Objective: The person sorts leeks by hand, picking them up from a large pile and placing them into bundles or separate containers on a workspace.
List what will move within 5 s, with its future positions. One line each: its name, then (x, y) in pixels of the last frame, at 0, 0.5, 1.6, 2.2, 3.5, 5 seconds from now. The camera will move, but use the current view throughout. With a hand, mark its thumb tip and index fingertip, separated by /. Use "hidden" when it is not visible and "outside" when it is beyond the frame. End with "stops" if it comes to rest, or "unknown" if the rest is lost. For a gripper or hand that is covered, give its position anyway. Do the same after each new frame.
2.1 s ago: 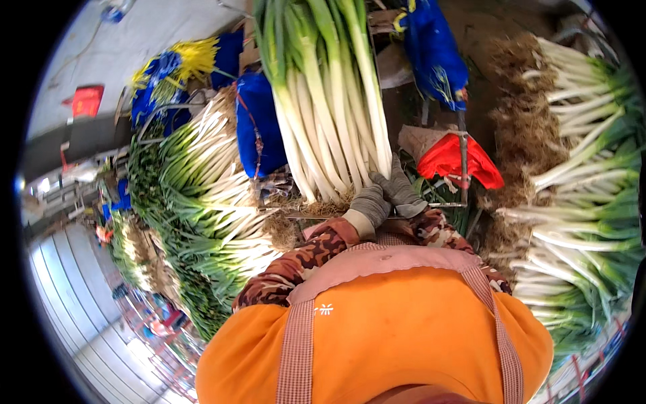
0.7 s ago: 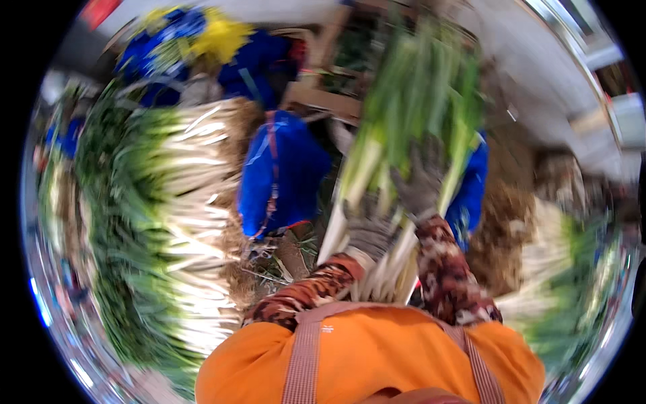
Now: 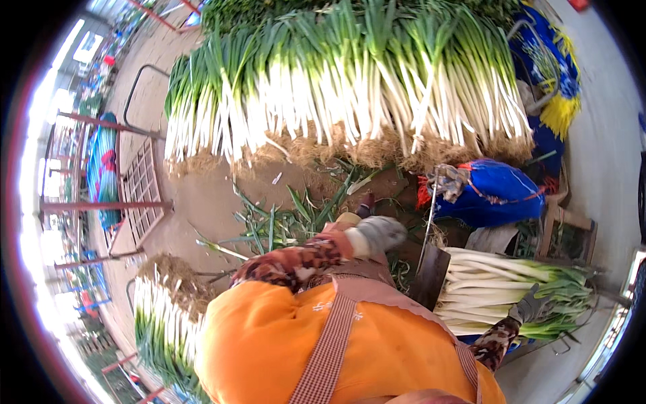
bunch of leeks: hidden hidden (296, 57) (323, 72) (334, 47) (315, 71)
left hand: (400, 240)/(403, 234) (309, 220)/(312, 219) (294, 57)/(303, 58) (316, 70)/(332, 74) (329, 30)/(342, 36) (306, 53)/(325, 60)
right hand: (540, 281)/(556, 289) (349, 130)/(356, 123) (358, 85)/(367, 85) (336, 96)/(339, 101) (348, 123)/(355, 126) (320, 123)/(315, 131)

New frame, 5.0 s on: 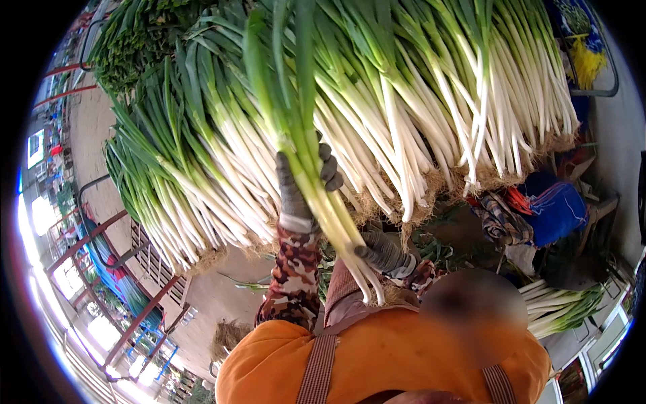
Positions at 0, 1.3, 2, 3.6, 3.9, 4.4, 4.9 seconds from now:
bunch of leeks: (305, 162) (260, 181) (354, 175) (226, 248) (177, 283) (207, 208) (262, 199)
left hand: (277, 155)/(316, 141) (233, 180)/(261, 153) (317, 168)/(350, 148) (251, 232)/(250, 213) (161, 287)/(148, 267) (184, 208)/(204, 181) (222, 203)/(249, 168)
right hand: (356, 250)/(345, 244) (363, 165)/(373, 151) (407, 229)/(409, 207) (381, 140)/(383, 148) (397, 217)/(407, 213) (319, 156)/(328, 144) (326, 219)/(331, 205)

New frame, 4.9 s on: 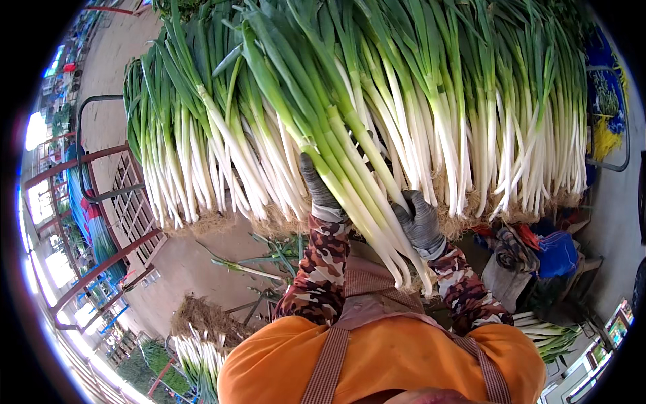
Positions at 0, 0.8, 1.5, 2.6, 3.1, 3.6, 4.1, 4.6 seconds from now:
bunch of leeks: (338, 167) (302, 142) (332, 168) (407, 195) (433, 162) (495, 153) (593, 182) (581, 270)
left hand: (298, 154)/(334, 129) (265, 144)/(309, 119) (294, 174)/(332, 135) (368, 198)/(400, 168) (400, 158)/(428, 147) (455, 121)/(478, 124) (552, 250)/(556, 155) (561, 277)/(582, 258)
right hand: (396, 206)/(402, 194) (403, 126)/(416, 119) (427, 195)/(419, 191) (439, 184)/(430, 172) (453, 212)/(454, 182) (548, 153)/(523, 114) (621, 152)/(616, 96) (555, 297)/(583, 272)

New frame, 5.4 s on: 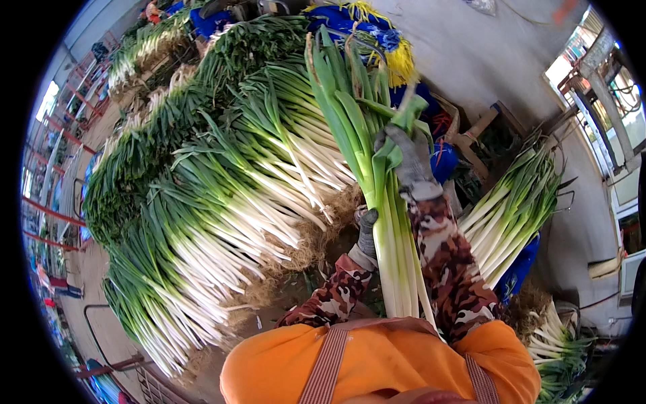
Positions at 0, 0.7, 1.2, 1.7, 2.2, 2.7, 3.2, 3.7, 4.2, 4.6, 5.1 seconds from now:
bunch of leeks: (384, 192) (422, 194) (421, 188) (394, 177) (383, 167) (381, 169) (381, 172) (389, 184) (383, 196) (412, 182) (383, 120)
left hand: (374, 211)/(397, 200) (405, 206)/(437, 201) (402, 203)/(433, 192) (386, 192)/(401, 175) (372, 196)/(402, 187) (368, 195)/(400, 188) (368, 194)/(396, 183) (376, 207)/(408, 195) (367, 201)/(400, 196) (399, 168)/(426, 164) (378, 95)/(393, 98)
right hand: (389, 129)/(384, 128) (504, 75)/(491, 81) (460, 320)/(464, 307) (377, 226)/(405, 181) (376, 97)/(380, 85) (385, 86)/(384, 88) (419, 165)/(411, 163) (394, 93)/(400, 94) (491, 244)/(483, 238) (421, 370)/(425, 365) (450, 228)/(449, 227)

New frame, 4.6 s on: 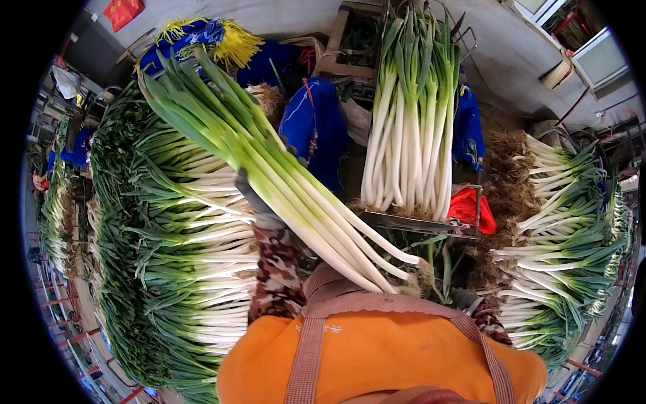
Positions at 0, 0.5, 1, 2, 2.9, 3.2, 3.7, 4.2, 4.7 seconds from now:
bunch of leeks: (268, 167) (218, 127) (249, 135) (280, 122) (354, 17) (387, 16) (400, 71) (401, 80) (403, 87)
large stack of leeks: (414, 121) (414, 121) (411, 123) (419, 119) (420, 98) (423, 97) (437, 104) (429, 111) (437, 117)
left hand: (242, 169)/(270, 136) (193, 116)/(213, 101) (234, 138)/(260, 131) (270, 123)/(290, 121) outside outside/(397, 8) (411, 76)/(380, 56) (412, 79)/(379, 71) (410, 77)/(384, 74)
right hand: (444, 286)/(445, 278) (358, 157)/(359, 156) (383, 166)/(379, 146) (384, 128)/(389, 116) (406, 122)/(412, 114) (391, 123)/(389, 118) (387, 125)/(375, 124) (389, 130)/(376, 125) (417, 80)/(411, 65)

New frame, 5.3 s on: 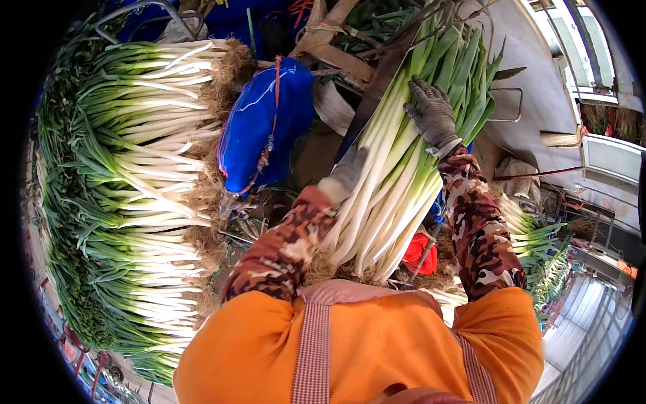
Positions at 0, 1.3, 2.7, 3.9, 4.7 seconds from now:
bunch of leeks: (389, 131) (383, 143) (371, 151) (375, 143) (385, 137)
left hand: (369, 162)/(363, 147) (329, 189)/(341, 199) (336, 176)/(343, 183) (340, 219)/(331, 189) (348, 206)/(337, 173)
right hand: (410, 105)/(414, 81) (359, 200)/(360, 196) (340, 198)/(356, 194) (349, 191)/(350, 187) (405, 157)/(438, 139)

